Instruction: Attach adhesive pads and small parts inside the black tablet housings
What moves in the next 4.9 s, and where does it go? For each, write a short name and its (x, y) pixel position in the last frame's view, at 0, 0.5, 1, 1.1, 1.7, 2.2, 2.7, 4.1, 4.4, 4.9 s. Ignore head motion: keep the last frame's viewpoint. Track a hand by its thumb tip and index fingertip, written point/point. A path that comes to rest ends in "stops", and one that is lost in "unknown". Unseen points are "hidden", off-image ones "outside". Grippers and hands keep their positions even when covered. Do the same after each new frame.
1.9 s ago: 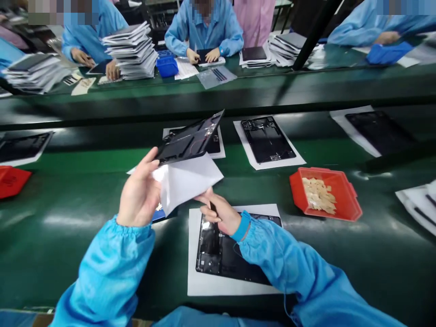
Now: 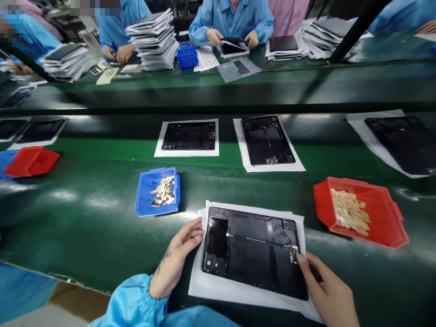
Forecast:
black tweezers: (313, 271) (332, 265) (340, 268) (339, 266) (342, 272) (415, 257) (429, 260) hidden outside (432, 263)
small gold adhesive flex part with wire: hidden hidden hidden (160, 189) (311, 249) (367, 239) (376, 238) (406, 232) (403, 238) (391, 235)
left hand: (201, 235)/(202, 219) (163, 194)/(163, 193) (159, 190)/(159, 192) (158, 189)/(156, 193) (313, 240)/(309, 243) (379, 238)/(363, 231) (391, 237)/(371, 229) (388, 215)/(397, 219) (417, 240)/(400, 239) (395, 235)/(399, 237)
right hand: (299, 260)/(298, 254) (313, 256)/(311, 248) (320, 258)/(318, 247) (318, 256)/(316, 245) (313, 256)/(307, 249) (373, 240)/(364, 246) (386, 241)/(376, 248) unknown

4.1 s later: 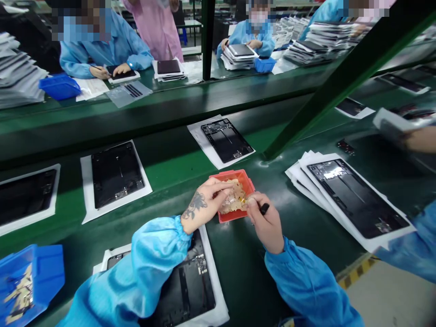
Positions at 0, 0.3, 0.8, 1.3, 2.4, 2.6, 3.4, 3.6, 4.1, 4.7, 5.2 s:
black tablet housing on white sheet: (174, 283) (174, 283) (174, 283) (174, 283) (174, 283) (174, 283) (159, 278) (156, 284) (151, 282) stops
black tweezers: hidden (259, 211) (254, 216) (250, 206) outside outside (152, 231) (137, 234) (142, 232) stops
small gold adhesive flex part with wire: (241, 200) (238, 206) (234, 207) (202, 206) (68, 296) (82, 290) (123, 263) (107, 268) (115, 259) stops
left hand: (230, 192)/(237, 192) (237, 207)/(234, 209) (232, 207)/(236, 207) (203, 206)/(200, 184) (88, 287)/(107, 263) (89, 286)/(109, 264) (109, 269)/(116, 252) (110, 273)/(118, 259) (108, 276)/(124, 265) (117, 277)/(123, 268) (118, 278)/(124, 266)

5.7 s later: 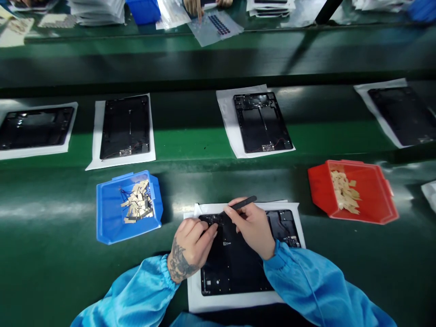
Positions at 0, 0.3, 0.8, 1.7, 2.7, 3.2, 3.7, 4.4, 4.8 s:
black tweezers: (240, 204) (240, 204) (251, 221) (250, 216) (248, 210) (247, 212) (243, 221) (268, 207) (250, 208)
left hand: (211, 234)/(218, 224) (212, 231)/(214, 217) (214, 230)/(214, 217) (214, 234)/(219, 222) (215, 233)/(218, 219) (217, 234)/(222, 217) (216, 236)/(222, 218) (215, 236)/(222, 218) (192, 237)/(199, 228)
right hand: (227, 207)/(229, 207) (227, 208)/(228, 208) (233, 217)/(232, 215) (235, 217)/(235, 216) (236, 210)/(237, 209) (237, 212)/(236, 210) (230, 222)/(230, 218) (256, 205)/(247, 204) (246, 209)/(245, 209)

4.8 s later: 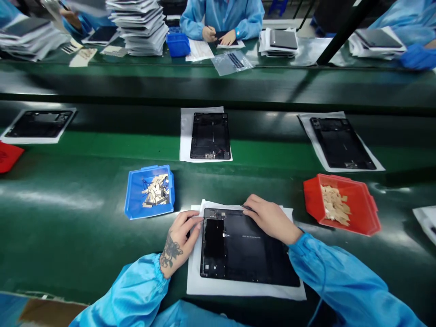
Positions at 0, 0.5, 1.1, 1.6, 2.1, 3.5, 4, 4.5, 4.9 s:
black tablet housing on white sheet: (249, 246) (252, 218) (259, 296) (188, 279) (143, 141) (165, 126) stops
black tablet housing on white sheet: (211, 135) (211, 135) (211, 135) (191, 133) (248, 131) (264, 265) (253, 247) (254, 257) (254, 257)
black tweezers: (249, 209) (256, 225) (272, 156) (213, 141) (277, 120) (302, 217) (292, 211) (285, 216) (291, 214)
left hand: (197, 224)/(203, 219) (216, 229)/(212, 201) (223, 277)/(226, 281) (140, 287)/(152, 260) (119, 102)/(121, 96) (213, 249)/(220, 238) (148, 202)/(152, 197) (163, 191)/(161, 192) (148, 182)/(149, 186)
right hand: (246, 209)/(244, 210) (261, 223)/(251, 224) (265, 166)/(266, 172) (207, 148)/(212, 147) (265, 129)/(269, 125) (291, 222)/(296, 229) (278, 213)/(286, 218) (274, 215)/(276, 218) (280, 214)/(277, 210)

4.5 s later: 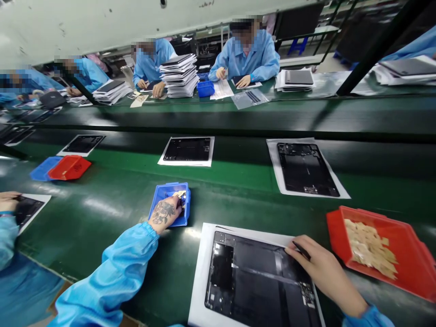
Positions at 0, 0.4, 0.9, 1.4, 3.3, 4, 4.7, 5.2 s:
black tweezers: (301, 250) (307, 249) (331, 269) (379, 284) outside outside outside (418, 282)
small gold adhesive flex part with wire: hidden (171, 194) (313, 252) (361, 269) (415, 271) (406, 275) (337, 248) (265, 237)
left hand: (179, 206)/(178, 207) (169, 195)/(169, 199) (312, 257)/(314, 260) (365, 269)/(355, 267) (402, 263)/(406, 269) (415, 279)/(415, 279) (342, 250)/(329, 228) (261, 239)/(259, 209)
right hand: (287, 247)/(291, 252) (294, 246)/(291, 242) (309, 259)/(303, 247) (352, 273)/(348, 274) outside/(430, 281) (408, 282)/(397, 273) (417, 270)/(402, 262) outside/(368, 255)

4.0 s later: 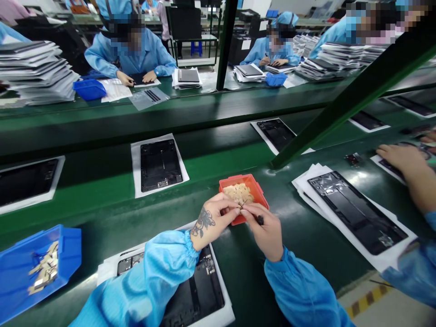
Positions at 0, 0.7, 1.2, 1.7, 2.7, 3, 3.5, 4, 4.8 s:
black tablet housing on white sheet: (177, 291) (177, 291) (177, 291) (177, 291) (177, 291) (177, 291) (161, 282) (154, 278) (154, 278)
black tweezers: (259, 219) (258, 204) (235, 213) (131, 305) (150, 237) (153, 228) (154, 231) stops
small gold adhesive flex part with wire: (241, 208) (204, 213) (148, 237) (110, 262) (138, 250) (144, 248) (140, 251) (140, 255) (140, 255)
left hand: (241, 209)/(243, 208) (203, 214)/(201, 198) (138, 244)/(141, 212) (99, 270)/(118, 242) outside/(151, 268) (121, 269)/(129, 258) (124, 267)/(133, 258) (133, 275)/(139, 261) (131, 274)/(139, 258)
right hand: (244, 211)/(240, 209) (249, 200)/(246, 198) (241, 196)/(220, 208) (127, 297)/(101, 296) unknown

